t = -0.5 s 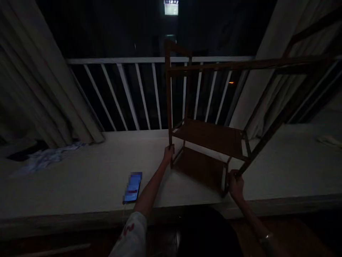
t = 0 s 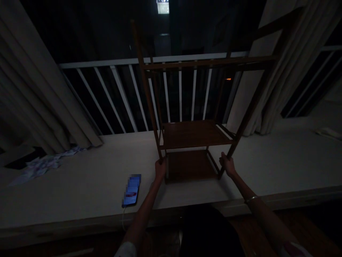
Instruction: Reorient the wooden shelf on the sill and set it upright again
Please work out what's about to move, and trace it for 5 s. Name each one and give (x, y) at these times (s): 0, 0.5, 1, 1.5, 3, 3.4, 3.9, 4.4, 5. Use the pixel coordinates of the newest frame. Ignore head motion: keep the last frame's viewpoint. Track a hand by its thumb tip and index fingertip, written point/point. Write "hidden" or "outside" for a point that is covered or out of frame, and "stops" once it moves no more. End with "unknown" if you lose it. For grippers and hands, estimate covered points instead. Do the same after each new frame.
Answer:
left hand: (166, 158)/(166, 164) (165, 157)/(165, 165) (166, 165)/(161, 160) (166, 202)/(165, 191) stops
right hand: (223, 154)/(224, 161) (222, 153)/(223, 159) (223, 162)/(229, 157) (222, 200)/(221, 189) stops

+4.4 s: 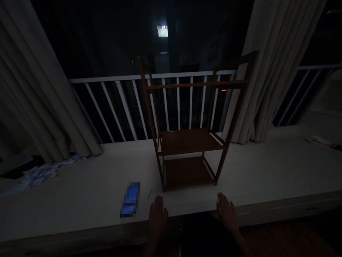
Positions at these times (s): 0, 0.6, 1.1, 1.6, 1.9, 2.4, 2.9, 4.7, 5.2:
wooden three-tier shelf: (189, 141) (189, 141) (189, 141) (189, 141) (189, 141) (189, 141) (189, 141) (189, 139) (185, 134)
right hand: (219, 207)/(219, 195) (219, 207)/(219, 195) (219, 206)/(219, 195) (219, 207)/(219, 195) (220, 207)/(219, 195) (219, 206)/(219, 195) (219, 204)/(218, 195) (167, 178)/(167, 178) (203, 172)/(201, 170)

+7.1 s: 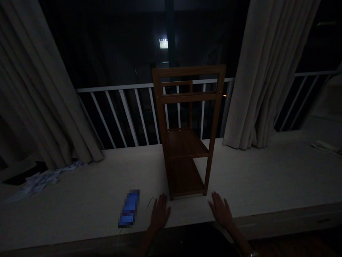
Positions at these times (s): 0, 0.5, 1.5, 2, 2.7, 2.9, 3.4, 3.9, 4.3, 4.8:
wooden three-tier shelf: (185, 142) (185, 142) (185, 142) (185, 142) (185, 142) (185, 142) (185, 142) (185, 142) (186, 142) (196, 145)
left hand: (169, 209)/(168, 197) (169, 208)/(168, 197) (169, 208)/(167, 196) (169, 208)/(167, 197) (169, 208)/(167, 197) (169, 208)/(167, 196) (169, 208)/(167, 197) (167, 209)/(166, 196) (162, 210)/(157, 195) (174, 197)/(173, 189)
right hand: (211, 206)/(212, 196) (211, 205)/(213, 194) (211, 205)/(212, 195) (211, 205)/(212, 195) (211, 205)/(212, 195) (211, 205)/(212, 195) (212, 204)/(213, 194) (184, 188)/(185, 180) (168, 171)/(166, 179) (195, 175)/(190, 186)

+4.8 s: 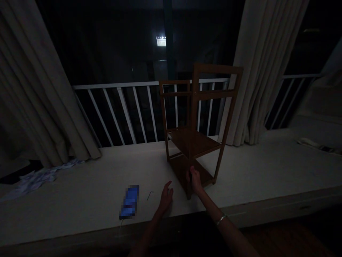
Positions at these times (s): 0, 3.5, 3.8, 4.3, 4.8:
wooden three-tier shelf: (193, 141) (195, 162) stops
left hand: (173, 189)/(172, 182) (185, 167)/(175, 172) (185, 169)/(180, 157) (176, 214)/(178, 200) (173, 220)/(174, 207)
right hand: (192, 167)/(188, 177) (226, 167)/(231, 165) (225, 166)/(226, 160) (217, 205)/(212, 196) (216, 210)/(211, 201)

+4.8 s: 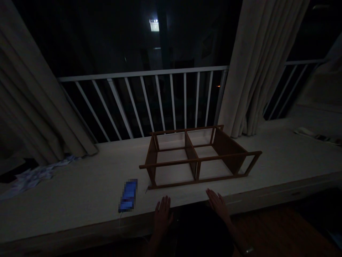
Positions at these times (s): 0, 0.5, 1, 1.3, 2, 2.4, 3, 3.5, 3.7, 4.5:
left hand: (170, 212)/(171, 199) (169, 213)/(171, 200) (168, 213)/(171, 200) (168, 213)/(171, 200) (169, 213)/(171, 200) (169, 213)/(170, 200) (169, 213)/(171, 200) (168, 213)/(171, 200) (169, 213)/(171, 200) (168, 142)/(170, 141)
right hand: (212, 201)/(207, 192) (213, 202)/(207, 192) (212, 201)/(206, 193) (212, 201)/(207, 192) (212, 201)/(207, 192) (212, 201)/(207, 193) (212, 202)/(207, 192) (212, 201)/(207, 192) (212, 201)/(207, 192) (219, 161)/(213, 165)

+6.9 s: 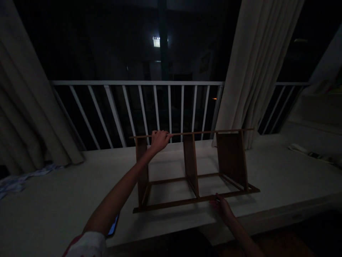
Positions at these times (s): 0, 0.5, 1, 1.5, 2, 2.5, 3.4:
left hand: (172, 135)/(169, 136) (174, 156)/(172, 155) (175, 159)/(173, 156) (167, 178)/(172, 163) (158, 224)/(160, 210) unknown
right hand: (215, 195)/(214, 197) (215, 207)/(214, 207) (217, 221)/(215, 219) (209, 218)/(209, 215) (207, 222)/(204, 216) stops

